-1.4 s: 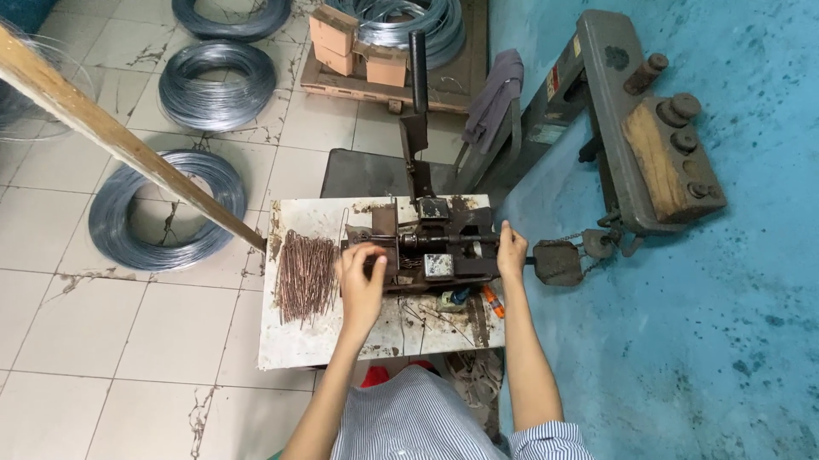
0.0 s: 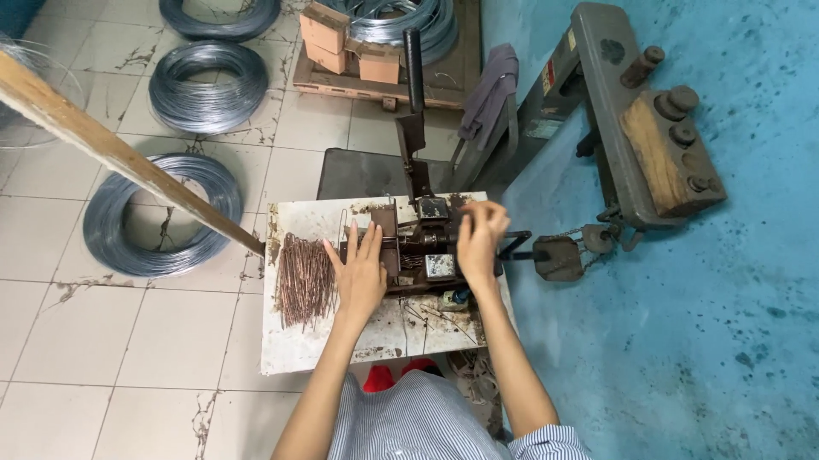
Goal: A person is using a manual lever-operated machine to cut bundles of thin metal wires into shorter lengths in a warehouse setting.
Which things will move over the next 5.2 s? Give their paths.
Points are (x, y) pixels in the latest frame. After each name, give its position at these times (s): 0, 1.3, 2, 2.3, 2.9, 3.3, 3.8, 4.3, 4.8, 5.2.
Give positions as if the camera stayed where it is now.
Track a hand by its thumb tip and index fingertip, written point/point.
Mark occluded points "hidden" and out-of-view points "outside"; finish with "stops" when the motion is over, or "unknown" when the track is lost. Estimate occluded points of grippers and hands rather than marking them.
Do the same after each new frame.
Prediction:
short copper wire piece: hidden hidden hidden hidden hidden hidden (322, 300) (313, 283) (377, 240) (418, 234)
left hand: (379, 266)/(381, 229) (375, 254)/(378, 230) (367, 261)/(368, 244) (356, 268)/(351, 248) (311, 301)/(298, 296) (314, 304)/(306, 299) (313, 292)/(309, 294) (313, 288)/(313, 286) (344, 272)/(332, 263) (350, 263)/(336, 250)
right hand: (464, 222)/(463, 216) (417, 239)/(416, 238) (444, 254)/(448, 250) (419, 247)/(420, 239) (352, 301)/(340, 294) (338, 299)/(336, 290) (316, 307)/(315, 297) (312, 288)/(307, 273) (394, 245)/(392, 236) (452, 229)/(450, 227)

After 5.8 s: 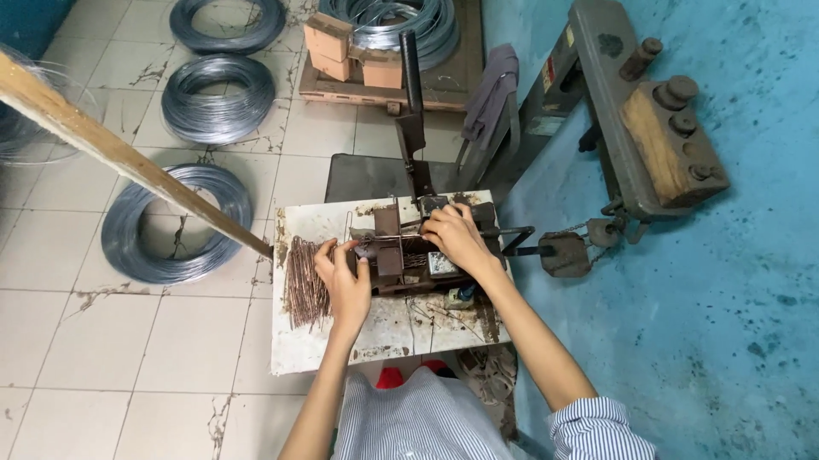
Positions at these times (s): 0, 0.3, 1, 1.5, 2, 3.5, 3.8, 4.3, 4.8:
black crank handle: (518, 240) (518, 240) (518, 240) (518, 240) (518, 240) (514, 240) (513, 239) (510, 237) (525, 192)
left hand: (365, 260)/(358, 244) (377, 257)/(380, 236) (378, 262)/(393, 240) (382, 258)/(394, 240) (400, 263)/(393, 239) (404, 276)/(405, 242) (406, 278)/(397, 232) stops
right hand: (424, 234)/(427, 232) (422, 236)/(425, 233) (436, 244)/(441, 241) (411, 285)/(415, 278) (404, 308)/(406, 298) (499, 230)/(521, 230) (500, 230)/(518, 230) (507, 220)/(504, 245) (512, 220)/(511, 201)

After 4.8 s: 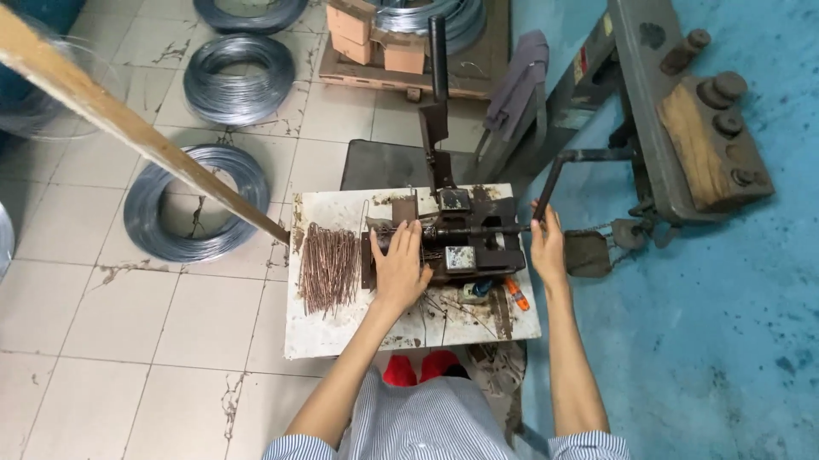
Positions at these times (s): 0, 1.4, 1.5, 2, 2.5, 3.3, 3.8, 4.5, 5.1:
black crank handle: (550, 185) (537, 229) (537, 227) (538, 234) (529, 240) (556, 208) (528, 230) (556, 203) (524, 240)
black clamp lever: (438, 92) (469, 145) (484, 192) (464, 254) (463, 253) (461, 250) stops
left hand: (427, 266)/(419, 222) (506, 165)/(467, 120) (522, 186)/(508, 158) (509, 361)/(497, 333) (519, 327)/(512, 313) (518, 328)/(510, 312) (518, 323)/(510, 307) (524, 324)/(515, 313) (515, 312)/(510, 310)
right hand: (534, 214)/(534, 194) (535, 216)/(530, 208) (535, 218)/(530, 209) (542, 232)/(538, 223) (518, 265)/(520, 245) (605, 195)/(604, 182) (519, 250)/(514, 230) (606, 182)/(610, 176) (533, 273)/(522, 254)

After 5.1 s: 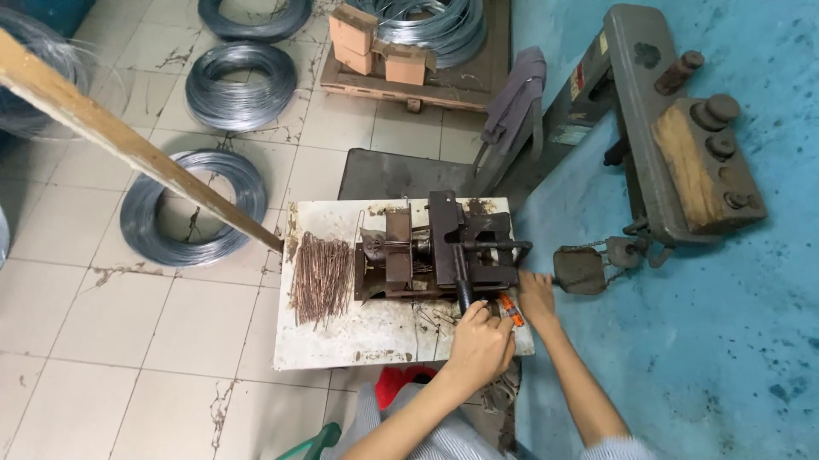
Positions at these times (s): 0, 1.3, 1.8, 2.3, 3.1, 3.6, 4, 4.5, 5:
black crank handle: (522, 258) (524, 262) (562, 243) (519, 219) (558, 227) (525, 245) (531, 270) (529, 255) (528, 253)
black clamp lever: (458, 264) (457, 265) (463, 267) (457, 262) (463, 264) (463, 265) (464, 263) (466, 276) (436, 126)
left hand: (510, 335)/(506, 332) (501, 330)/(504, 333) (505, 332)/(508, 335) (504, 331)/(504, 333) (515, 338)/(505, 335) (509, 336)/(507, 334) (525, 333)/(524, 323) (427, 258)/(411, 229) (415, 255)/(405, 224)
right hand: (531, 292)/(520, 272) (522, 299)/(518, 274) (608, 236)/(612, 230) (524, 209)/(523, 191) (613, 213)/(608, 205) (531, 260)/(520, 242) (532, 314)/(539, 291) (470, 323)/(487, 308) (429, 85)/(454, 77)

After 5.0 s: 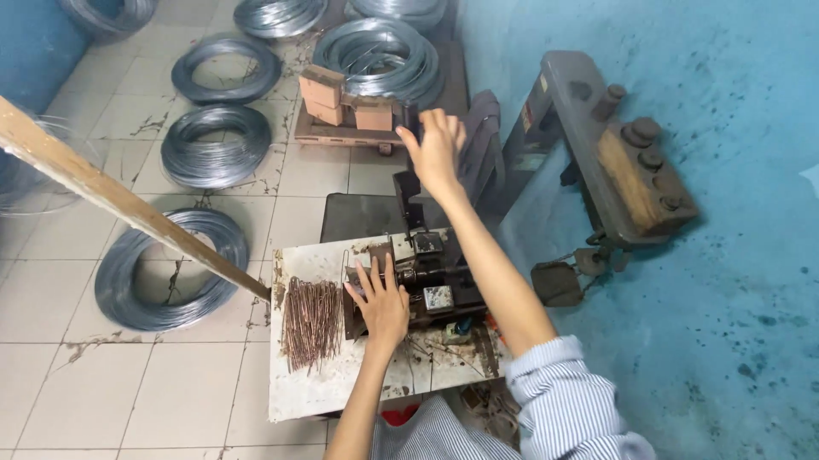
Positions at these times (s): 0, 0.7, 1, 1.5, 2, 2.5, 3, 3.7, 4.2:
short copper wire piece: hidden hidden hidden hidden hidden hidden (329, 332) (314, 316) (383, 280)
left hand: (402, 285)/(390, 256) (403, 290)/(390, 258) (402, 294)/(391, 262) (399, 288)/(385, 258) (368, 305)/(350, 284) (327, 341)/(315, 332) (320, 334)/(319, 333) (308, 299)/(309, 294) (366, 283)/(363, 275)
right hand: (400, 131)/(421, 123) (501, 235)/(501, 241) (512, 254)/(501, 266) (470, 252)/(474, 248) (418, 285)/(417, 276) (342, 337)/(336, 326) (325, 341)/(326, 330) (318, 327)/(315, 310) (412, 280)/(407, 278)

